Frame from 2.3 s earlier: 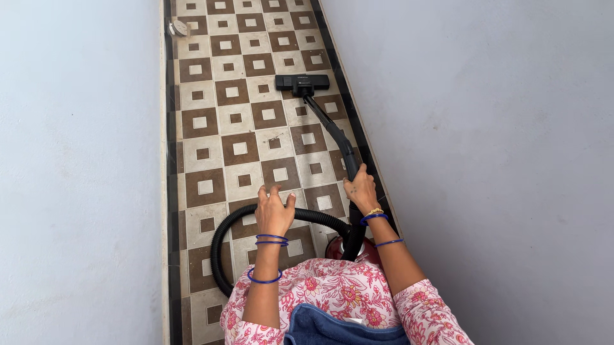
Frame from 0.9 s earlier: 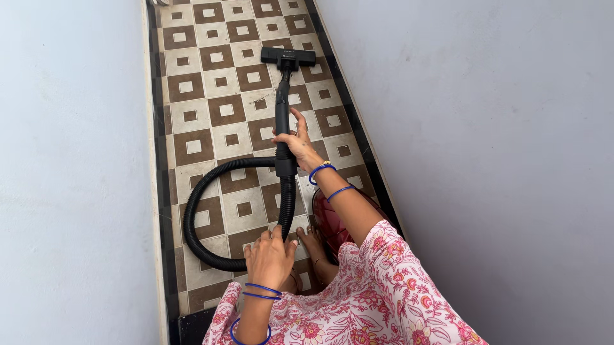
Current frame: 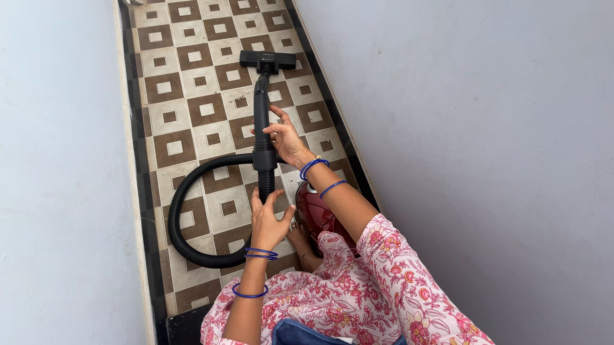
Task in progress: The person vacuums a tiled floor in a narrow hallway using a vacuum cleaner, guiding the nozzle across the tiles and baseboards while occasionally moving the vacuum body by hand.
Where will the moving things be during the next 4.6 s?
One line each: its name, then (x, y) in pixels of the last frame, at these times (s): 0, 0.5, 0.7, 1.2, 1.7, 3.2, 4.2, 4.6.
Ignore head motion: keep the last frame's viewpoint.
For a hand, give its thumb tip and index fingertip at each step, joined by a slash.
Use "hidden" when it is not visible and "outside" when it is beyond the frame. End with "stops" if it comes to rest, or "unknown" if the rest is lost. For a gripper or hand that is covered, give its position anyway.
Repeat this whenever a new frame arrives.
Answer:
black vacuum wand with floor nozzle and hose: (261, 110) (251, 106) (246, 106) (248, 106) (254, 113) (263, 106) (263, 107) (255, 107)
red vacuum cleaner body: (321, 213) (321, 213) (321, 213) (332, 212) (331, 213) (357, 260) (374, 283) (384, 283)
left hand: (293, 207)/(281, 190) (285, 187)/(273, 169) (280, 189)/(272, 166) (272, 189)/(274, 165) (276, 194)/(280, 170) (288, 187)/(292, 161) (290, 189)/(290, 156) (287, 187)/(282, 154)
right hand: (267, 131)/(272, 106) (289, 133)/(290, 120) (333, 200)/(344, 183) (344, 227)/(355, 198) (344, 223)/(354, 198) (371, 291)/(374, 283) (378, 316)/(391, 292) (365, 310)/(381, 278)

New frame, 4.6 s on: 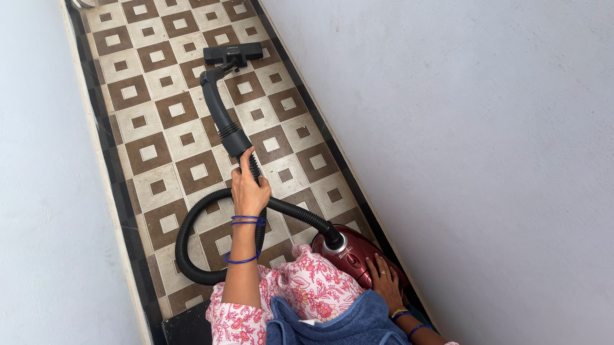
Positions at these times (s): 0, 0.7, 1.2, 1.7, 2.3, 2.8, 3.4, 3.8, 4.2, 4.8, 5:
black vacuum wand with floor nozzle and hose: (214, 101) (217, 108) (209, 108) (223, 114) (250, 114) (234, 116) (230, 121) (234, 134) (200, 165) (210, 135) (199, 125)
left hand: (259, 178)/(249, 145) (255, 188)/(247, 156) (250, 181)/(218, 149) (266, 161)/(227, 149) (267, 179)/(244, 142) (248, 165)/(226, 145) (246, 167)/(219, 142) (238, 188)/(216, 153) (190, 243)/(165, 203) (221, 186)/(195, 160) (216, 174)/(189, 152)
right hand: (355, 288)/(368, 255) (358, 286)/(369, 255) (357, 287)/(369, 256) (365, 260)/(368, 253) (264, 188)/(273, 165) (258, 199)/(266, 172) (254, 199)/(261, 175) (246, 201)/(257, 171) (239, 199)/(250, 167) (228, 224)/(230, 198) (234, 224)/(237, 203)

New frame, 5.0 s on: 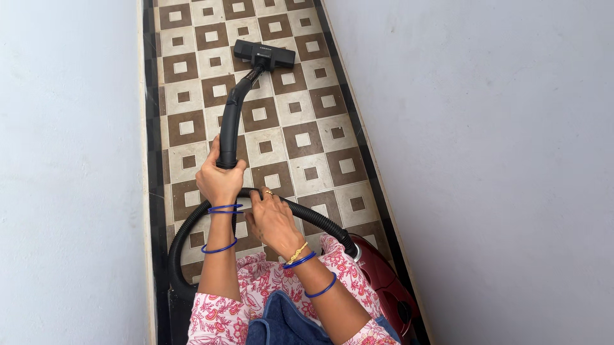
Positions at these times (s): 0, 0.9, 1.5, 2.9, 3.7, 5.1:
black vacuum wand with floor nozzle and hose: (232, 110) (212, 130) (221, 159) (274, 144) (294, 249) (292, 292)
left hand: (239, 162)/(218, 135) (233, 186)/(202, 146) (222, 231)/(194, 183) (265, 205)/(252, 160) (276, 320)/(267, 265) outside/(273, 292)
right hand: (247, 216)/(254, 195) (241, 218)/(250, 201) (247, 215)/(259, 201) (261, 224)/(265, 217) outside/(279, 325) outside/(357, 331)

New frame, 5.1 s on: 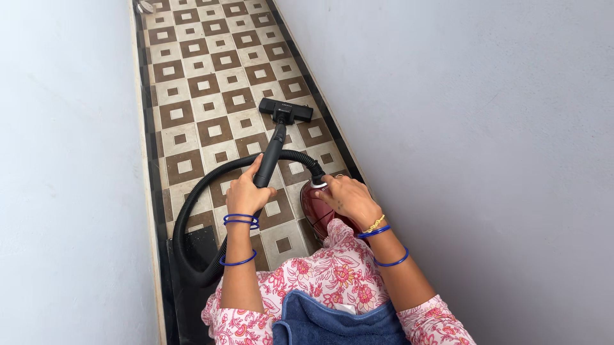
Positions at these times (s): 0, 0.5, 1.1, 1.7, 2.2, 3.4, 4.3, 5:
black vacuum wand with floor nozzle and hose: (274, 149) (278, 142) (292, 144) (290, 144) (301, 155) (310, 162) (306, 166) (308, 174)
red vacuum cleaner body: (324, 213) (324, 213) (347, 224) (368, 256) (369, 257) (356, 250) (358, 251) (359, 254)
left hand: (273, 194)/(260, 153) (277, 190)/(264, 150) (285, 192)/(275, 151) (287, 192)/(275, 152) (298, 202)/(287, 160) (304, 214)/(296, 175) (303, 223)/(292, 184) (306, 228)/(292, 196)
right hand: (319, 197)/(326, 185) (350, 239)/(355, 209) (357, 238)/(364, 219) (374, 289)/(383, 262) (368, 279)/(381, 268) (361, 262)/(371, 255) (362, 260)/(371, 253) (367, 268)/(374, 257)

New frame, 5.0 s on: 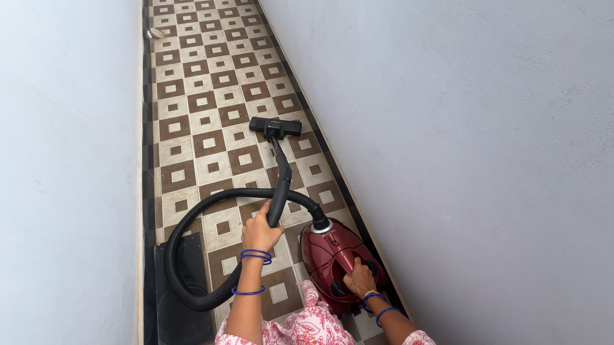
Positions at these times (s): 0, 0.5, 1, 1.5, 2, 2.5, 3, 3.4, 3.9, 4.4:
black vacuum wand with floor nozzle and hose: (284, 177) (281, 178) (278, 183) (281, 192) (286, 185) (269, 134) (261, 117) (274, 152) (290, 198) (236, 137)
red vacuum cleaner body: (342, 261) (361, 311) (371, 329) (194, 274) stops
left hand: (282, 230)/(269, 199) (279, 227)/(268, 206) (281, 228)/(267, 225) (263, 226)/(264, 224) (267, 226)/(268, 221) (259, 239)/(253, 233) (261, 246)/(252, 240) (259, 246)/(250, 239) (255, 243)/(247, 240) (252, 243)/(244, 242)
right hand: (349, 275)/(356, 264) (375, 335)/(382, 319) outside/(394, 337) (264, 217)/(270, 220) (276, 220)/(279, 222) (264, 161)/(267, 163) (259, 136)/(265, 140) (280, 179)/(288, 182) (306, 239)/(315, 242) (242, 166)/(249, 167)

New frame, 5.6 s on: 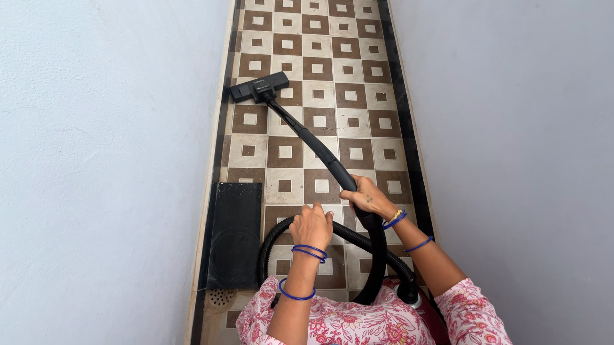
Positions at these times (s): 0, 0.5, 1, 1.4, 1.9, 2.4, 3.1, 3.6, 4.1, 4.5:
black vacuum wand with floor nozzle and hose: (327, 158) (383, 213) (360, 165) (323, 95) (346, 102) (403, 191) (387, 134) (401, 114) (438, 194) (453, 247)
right hand: (342, 194)/(346, 194) (418, 272)/(414, 263) (373, 206)/(376, 201) (327, 128)/(336, 127) (355, 134)/(366, 131) (423, 241)/(437, 239) (389, 170)/(401, 169) (399, 144)/(411, 146) (438, 235)/(444, 242) (463, 314)/(466, 313)

